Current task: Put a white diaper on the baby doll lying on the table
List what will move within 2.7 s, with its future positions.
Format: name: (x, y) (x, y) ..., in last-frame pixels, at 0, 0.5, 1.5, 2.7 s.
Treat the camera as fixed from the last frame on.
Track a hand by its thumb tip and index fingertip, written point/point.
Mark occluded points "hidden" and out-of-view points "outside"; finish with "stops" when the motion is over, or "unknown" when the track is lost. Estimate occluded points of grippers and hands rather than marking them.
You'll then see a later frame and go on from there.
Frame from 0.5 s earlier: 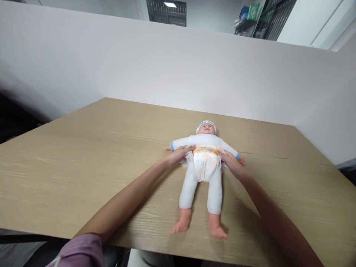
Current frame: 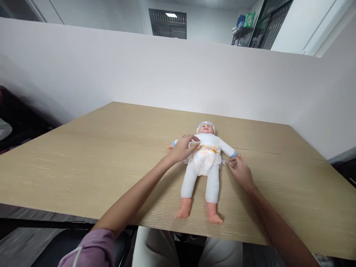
left hand: (200, 144)/(199, 143) (217, 159)/(215, 147) (195, 149)/(198, 143) (196, 142)/(194, 152)
right hand: (226, 161)/(230, 163) (227, 160)/(232, 167) (216, 163)/(212, 150) (194, 150)/(200, 152)

